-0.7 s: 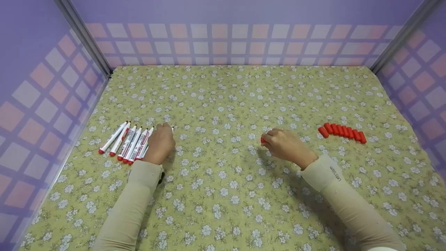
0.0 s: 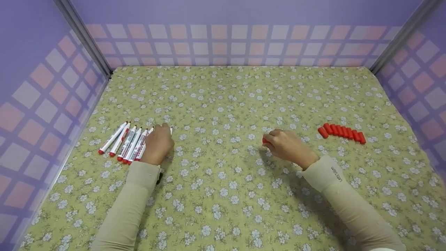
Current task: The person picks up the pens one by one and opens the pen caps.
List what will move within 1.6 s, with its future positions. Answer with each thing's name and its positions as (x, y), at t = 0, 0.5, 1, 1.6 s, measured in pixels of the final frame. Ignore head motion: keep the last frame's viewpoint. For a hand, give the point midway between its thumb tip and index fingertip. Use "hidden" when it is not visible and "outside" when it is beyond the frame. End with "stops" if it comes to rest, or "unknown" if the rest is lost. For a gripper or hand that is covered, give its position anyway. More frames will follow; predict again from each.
red pen cap: (266, 140) (272, 136) (286, 132) (306, 129)
left hand: (165, 132) (179, 128) (200, 129) (221, 134)
right hand: (262, 141) (268, 136) (281, 134) (300, 131)

